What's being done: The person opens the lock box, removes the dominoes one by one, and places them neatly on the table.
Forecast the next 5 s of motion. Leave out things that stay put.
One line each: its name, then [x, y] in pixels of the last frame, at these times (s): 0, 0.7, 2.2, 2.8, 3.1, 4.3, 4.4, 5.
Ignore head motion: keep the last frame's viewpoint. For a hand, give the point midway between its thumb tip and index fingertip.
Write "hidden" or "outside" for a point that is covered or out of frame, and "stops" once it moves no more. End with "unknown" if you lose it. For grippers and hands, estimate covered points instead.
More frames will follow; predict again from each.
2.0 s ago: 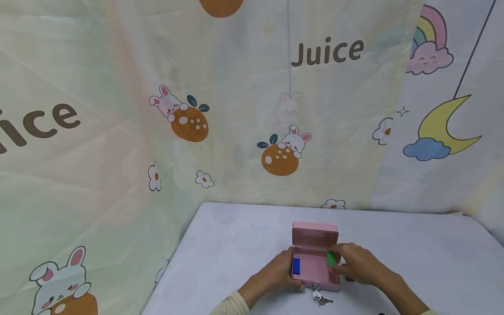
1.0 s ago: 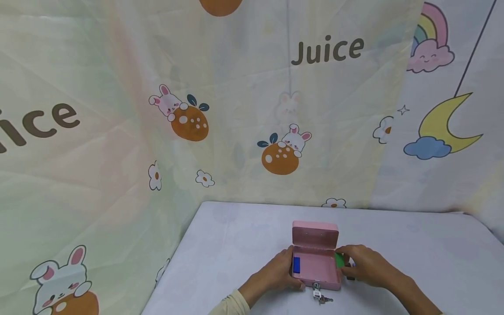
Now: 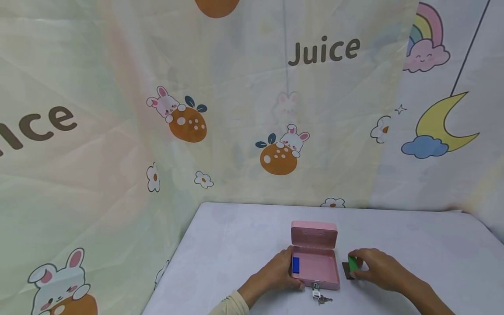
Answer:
green domino: [353, 263] [361, 264] [368, 271] stops
right hand: [352, 270] [361, 270] [367, 277] [357, 268] [343, 266] [299, 270] stops

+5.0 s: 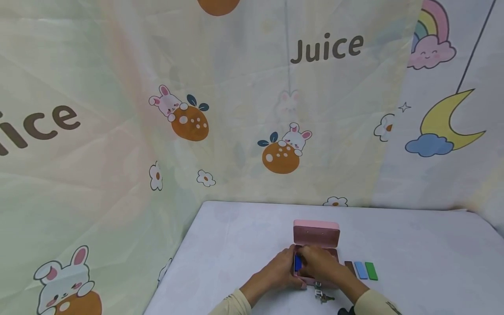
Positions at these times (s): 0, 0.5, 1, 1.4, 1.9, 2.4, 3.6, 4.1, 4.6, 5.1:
dark blue domino: [298, 262] [298, 261] [297, 261] [297, 260] [299, 258] [304, 258] [316, 256] [321, 257] [327, 257] [334, 257]
right hand: [300, 268] [299, 267] [298, 266] [299, 265] [301, 264] [304, 263] [317, 262] [323, 262] [328, 262] [334, 263]

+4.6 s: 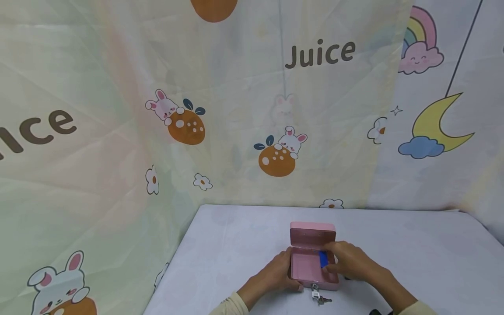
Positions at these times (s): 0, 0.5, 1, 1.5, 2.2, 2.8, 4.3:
dark blue domino: [324, 259] [330, 259] [335, 260] [339, 260] [345, 264] [356, 268] [376, 271]
right hand: [325, 264] [331, 265] [336, 266] [341, 267] [347, 270] [357, 275] [378, 278]

